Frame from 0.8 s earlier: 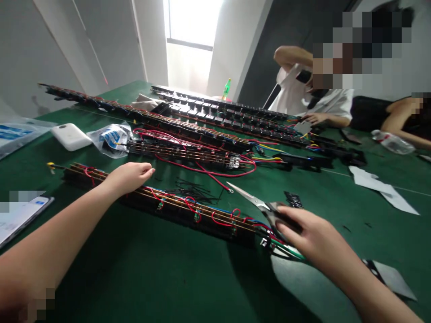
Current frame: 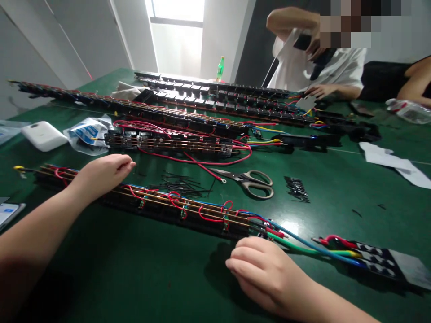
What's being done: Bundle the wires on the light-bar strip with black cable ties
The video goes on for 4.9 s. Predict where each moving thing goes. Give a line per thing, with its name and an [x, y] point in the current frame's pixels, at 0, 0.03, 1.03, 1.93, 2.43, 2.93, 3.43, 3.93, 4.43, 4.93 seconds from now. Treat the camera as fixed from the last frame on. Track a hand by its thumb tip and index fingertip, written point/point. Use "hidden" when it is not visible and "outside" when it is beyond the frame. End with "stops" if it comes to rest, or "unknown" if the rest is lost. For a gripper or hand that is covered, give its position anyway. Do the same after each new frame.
black cable tie: hidden hidden hidden hidden hidden [193, 169] [251, 234] [253, 248] [270, 237] [254, 220]
right hand: [235, 270]/[225, 272] [237, 268]/[227, 271] [243, 256]/[233, 265] [243, 257]/[231, 265] [242, 257]/[232, 266] [244, 256]/[234, 266] [269, 240]/[255, 226] [269, 237]/[263, 237] [284, 248]/[281, 250] [261, 230]/[263, 232]

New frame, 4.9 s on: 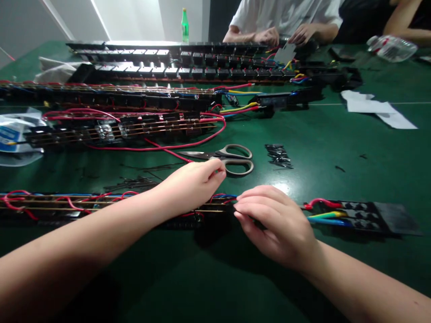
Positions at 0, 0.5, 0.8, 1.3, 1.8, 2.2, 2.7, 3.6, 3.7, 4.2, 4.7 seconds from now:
black cable tie: [229, 203] [229, 200] [232, 196] [237, 196] [236, 197] [235, 197] [234, 198] [236, 197] [236, 197] [235, 196] hidden
left hand: [226, 173]/[224, 180] [221, 187]/[233, 185] [230, 189]/[231, 188] [235, 194]/[234, 198] [232, 191]/[238, 198] [232, 190]/[236, 196] [232, 194]/[233, 199] [229, 193]/[233, 197] [229, 193]/[232, 196] [226, 191]/[233, 195] [227, 190]/[236, 199]
right hand: [238, 212]/[239, 215] [235, 213]/[234, 218] [237, 206]/[233, 207] [240, 201]/[236, 200] stops

